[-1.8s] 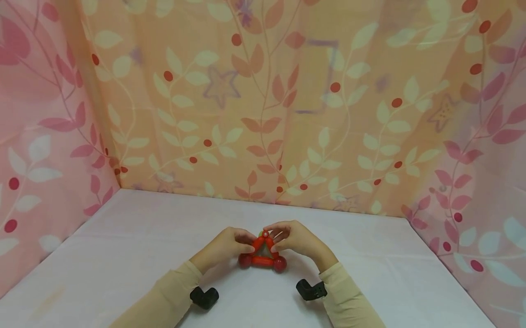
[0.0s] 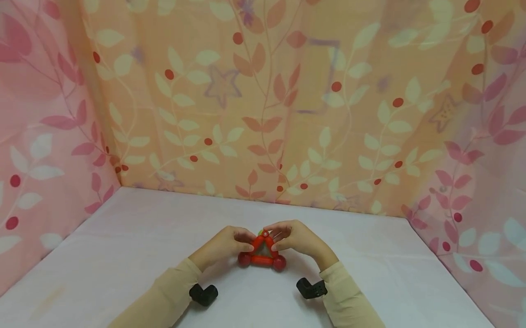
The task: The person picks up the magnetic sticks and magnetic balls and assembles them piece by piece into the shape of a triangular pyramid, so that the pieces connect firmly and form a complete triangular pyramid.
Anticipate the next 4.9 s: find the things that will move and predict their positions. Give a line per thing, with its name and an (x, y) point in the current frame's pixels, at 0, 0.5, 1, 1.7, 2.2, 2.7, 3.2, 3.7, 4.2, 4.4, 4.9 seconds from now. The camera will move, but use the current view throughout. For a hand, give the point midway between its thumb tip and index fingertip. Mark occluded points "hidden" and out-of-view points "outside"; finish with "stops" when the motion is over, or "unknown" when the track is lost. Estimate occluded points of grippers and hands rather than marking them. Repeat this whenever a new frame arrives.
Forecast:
green magnetic ball: hidden hidden (307, 240) (307, 240) (306, 239) (305, 240) (295, 237) (284, 232) (273, 230) (269, 230) (267, 231)
left hand: (255, 247) (255, 247) (244, 250) (244, 255) stops
right hand: (267, 241) (267, 241) (289, 227) (312, 230) (308, 238) (305, 239) (297, 236) (287, 230) (274, 227) (271, 227) (268, 228)

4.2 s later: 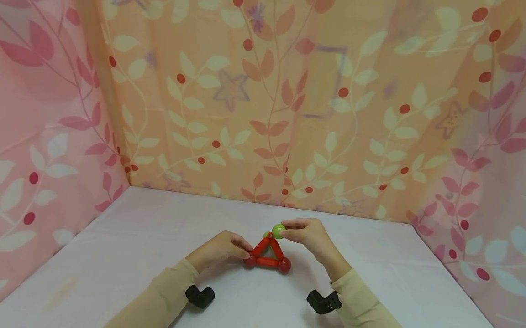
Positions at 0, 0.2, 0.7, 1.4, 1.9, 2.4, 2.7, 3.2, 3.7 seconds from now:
left hand: (249, 257) (249, 256) (249, 258) (250, 257) (250, 258) (257, 249) stops
right hand: (280, 228) (276, 229) (273, 230) (271, 231) (270, 232) (273, 243) stops

